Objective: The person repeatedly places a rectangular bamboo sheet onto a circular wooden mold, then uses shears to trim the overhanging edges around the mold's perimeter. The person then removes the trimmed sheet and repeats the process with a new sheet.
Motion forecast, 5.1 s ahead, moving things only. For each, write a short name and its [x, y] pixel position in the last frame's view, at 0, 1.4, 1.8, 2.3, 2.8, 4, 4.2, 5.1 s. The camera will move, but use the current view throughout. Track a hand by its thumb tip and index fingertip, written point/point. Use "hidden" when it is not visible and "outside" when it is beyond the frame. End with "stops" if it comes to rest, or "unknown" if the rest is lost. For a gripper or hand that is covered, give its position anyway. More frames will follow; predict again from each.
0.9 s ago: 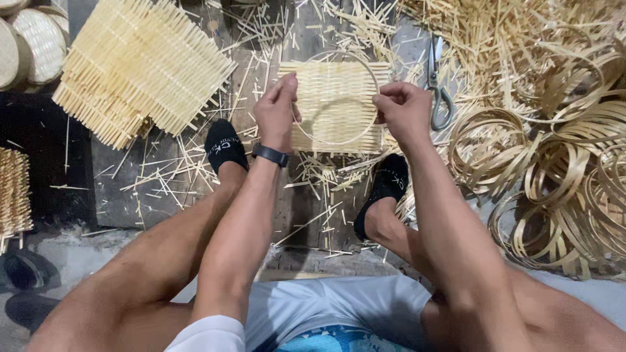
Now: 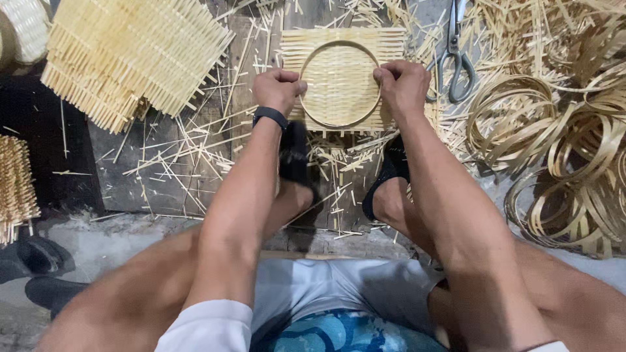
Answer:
woven bamboo sheet: [342, 80] [349, 76] [355, 77] [345, 89] [341, 88] [350, 79] stops
large metal shears: [454, 51] [454, 51] [454, 51] [454, 51] [454, 51] [463, 74] [457, 76] [418, 86]
left hand: [305, 83]/[298, 76] [349, 44]/[349, 35] [345, 42]/[346, 45] [345, 45]/[343, 45] [343, 38]/[340, 38] [353, 113]/[355, 56] [360, 112]/[343, 56] [363, 113]/[349, 56]
right hand: [377, 68]/[382, 65] [331, 130]/[346, 69] [322, 137]/[331, 93] [344, 101]/[360, 80] [367, 31]/[359, 56] [436, 97]/[451, 105] [424, 93]/[420, 104] [420, 105]/[441, 92]

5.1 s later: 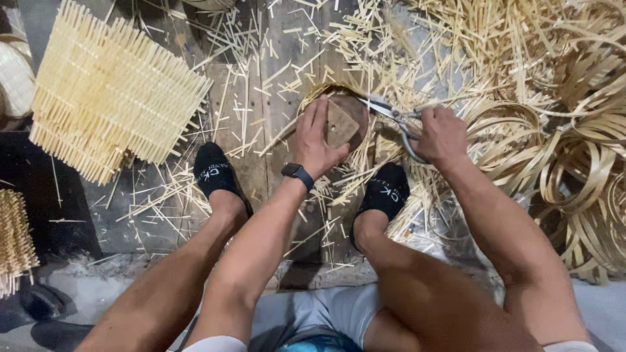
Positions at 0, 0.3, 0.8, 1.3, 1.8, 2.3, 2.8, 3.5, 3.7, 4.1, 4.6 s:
round wooden mold: [336, 122] [338, 124] [344, 128] [345, 127] [341, 128] [333, 127] [330, 124] [332, 131] [334, 135] [339, 140] [339, 140]
large metal shears: [399, 117] [395, 117] [387, 110] [386, 114] [382, 113] [384, 115] [381, 109] [381, 119] [374, 117] [416, 87] [426, 86]
left hand: [346, 148]/[326, 95] [349, 139]/[310, 98] [348, 144]/[317, 102] [337, 151]/[332, 97] [351, 148]/[332, 100] [333, 153]/[326, 102] [339, 145]/[308, 104] [325, 160]/[333, 112] [322, 160]/[344, 116] [315, 110]/[295, 96] [331, 104]/[327, 99]
right hand: [404, 132]/[425, 119] [402, 130]/[418, 116] [397, 133]/[416, 111] [401, 126]/[414, 114] [394, 132]/[413, 119] [393, 133]/[412, 122] [391, 133]/[414, 112] [391, 136]/[411, 122] [386, 135]/[407, 116] [412, 116]/[429, 106] [361, 134]/[364, 132]

